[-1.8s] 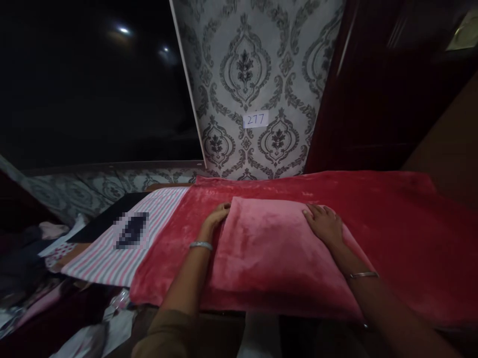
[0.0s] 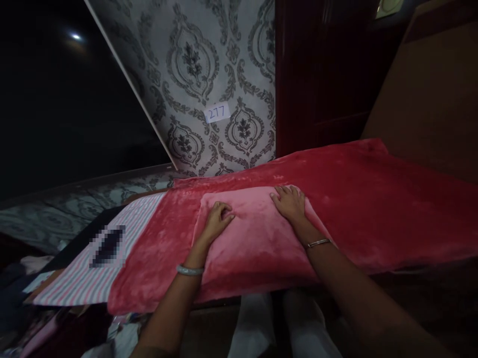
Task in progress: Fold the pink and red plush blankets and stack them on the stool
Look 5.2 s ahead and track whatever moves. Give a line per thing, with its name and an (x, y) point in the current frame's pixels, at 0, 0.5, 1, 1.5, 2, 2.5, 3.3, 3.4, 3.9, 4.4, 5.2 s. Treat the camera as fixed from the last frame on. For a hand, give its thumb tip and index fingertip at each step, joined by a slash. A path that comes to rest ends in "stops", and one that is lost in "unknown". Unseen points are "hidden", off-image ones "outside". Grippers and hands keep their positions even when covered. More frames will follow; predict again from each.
left hand: (232, 215)/(230, 211) (226, 211)/(224, 214) (223, 208)/(224, 203) (225, 209)/(224, 201) (221, 242)/(220, 224) (223, 279)/(227, 254) (229, 272)/(235, 251) (226, 270)/(236, 252) (204, 283)/(213, 260) (189, 287)/(190, 280) (187, 282)/(188, 280)
right hand: (273, 193)/(274, 189) (273, 194)/(274, 189) (273, 193)/(275, 188) (274, 191)/(276, 185) (293, 231)/(289, 217) (315, 279)/(307, 249) (312, 270)/(296, 244) (315, 269)/(294, 245) (311, 275)/(296, 250) (278, 271)/(269, 250) (279, 271)/(269, 251)

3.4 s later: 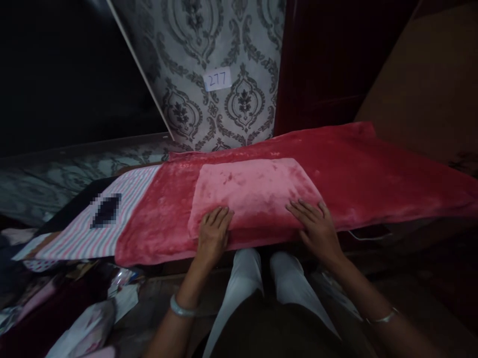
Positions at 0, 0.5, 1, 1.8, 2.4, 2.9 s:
left hand: (224, 227)/(233, 213) (204, 238)/(212, 220) (191, 239)/(191, 235) (190, 234)/(190, 234) (195, 232)/(194, 237) (198, 234)/(194, 239)
right hand: (300, 225)/(285, 204) (297, 228)/(287, 208) (271, 225)/(263, 210) (271, 225)/(263, 210) (271, 223)/(264, 209) (270, 207)/(265, 197)

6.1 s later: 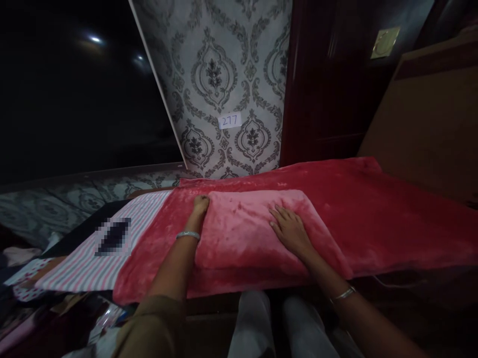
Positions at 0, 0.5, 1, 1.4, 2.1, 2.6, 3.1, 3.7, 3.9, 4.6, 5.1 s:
left hand: (218, 199)/(212, 202) (209, 222)/(205, 220) (201, 256)/(196, 252) (207, 263)/(200, 259) (212, 263)/(203, 258) (206, 255)/(200, 260) (208, 260)/(198, 259) (207, 260)/(198, 262) (206, 266)/(198, 261) (207, 265)/(196, 254) (203, 253)/(196, 248)
right hand: (273, 221)/(269, 211) (274, 222)/(271, 211) (280, 223)/(276, 211) (376, 252)/(361, 246) (351, 261)/(353, 274) (355, 253)/(355, 255) (357, 259)/(353, 263) (357, 259)/(357, 268) (354, 267)/(349, 269) (355, 267)/(352, 268) (359, 252)/(358, 256)

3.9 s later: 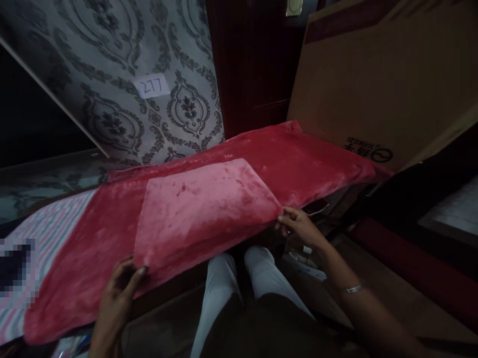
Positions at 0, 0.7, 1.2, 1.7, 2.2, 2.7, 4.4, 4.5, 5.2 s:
pink plush blanket: (205, 212) (207, 212) (207, 212) (203, 211) (207, 211) (206, 208) (205, 208) (204, 208) (215, 209)
left hand: (146, 265)/(140, 262) (147, 264)/(136, 257) (138, 254)/(133, 251) unknown
right hand: (277, 216)/(277, 217) (278, 215)/(278, 217) (277, 203)/(280, 206) (228, 174)/(228, 160) (234, 187)/(230, 173) (256, 200)/(248, 194) (274, 213)/(272, 212) (271, 214)/(271, 214) (279, 213)/(281, 223)

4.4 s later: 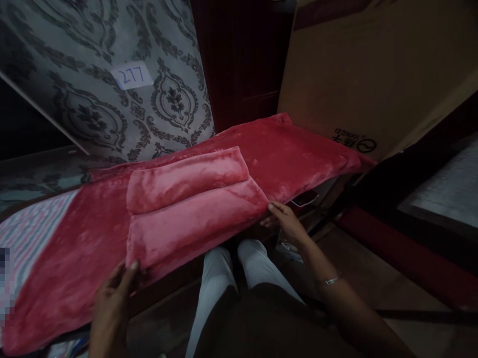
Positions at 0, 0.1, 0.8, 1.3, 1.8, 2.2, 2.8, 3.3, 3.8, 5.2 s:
pink plush blanket: (194, 205) (192, 205) (204, 205) (201, 204) (193, 202) (193, 200) (200, 203) (202, 204) (202, 204) (197, 201)
right hand: (263, 207)/(261, 206) (260, 208)/(261, 208) (268, 206)/(270, 216) (262, 199)/(274, 215) (250, 186)/(259, 192) (249, 185)/(254, 187) (260, 198)/(265, 204) (261, 208)/(262, 208) (262, 207)/(262, 213) unknown

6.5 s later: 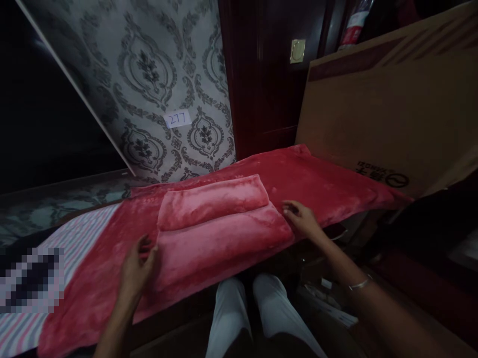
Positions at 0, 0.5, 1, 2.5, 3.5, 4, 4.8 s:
left hand: (158, 244)/(149, 234) (172, 204)/(165, 198) (176, 201)/(171, 199) (165, 266)/(161, 245) (154, 242)/(154, 238) (165, 244)/(157, 226) (162, 252)/(153, 243)
right hand: (282, 212)/(280, 205) (255, 190)/(252, 183) (250, 186)/(251, 176) (284, 230)/(274, 209) (272, 202)/(269, 197) (263, 204)/(263, 185) (276, 220)/(276, 206)

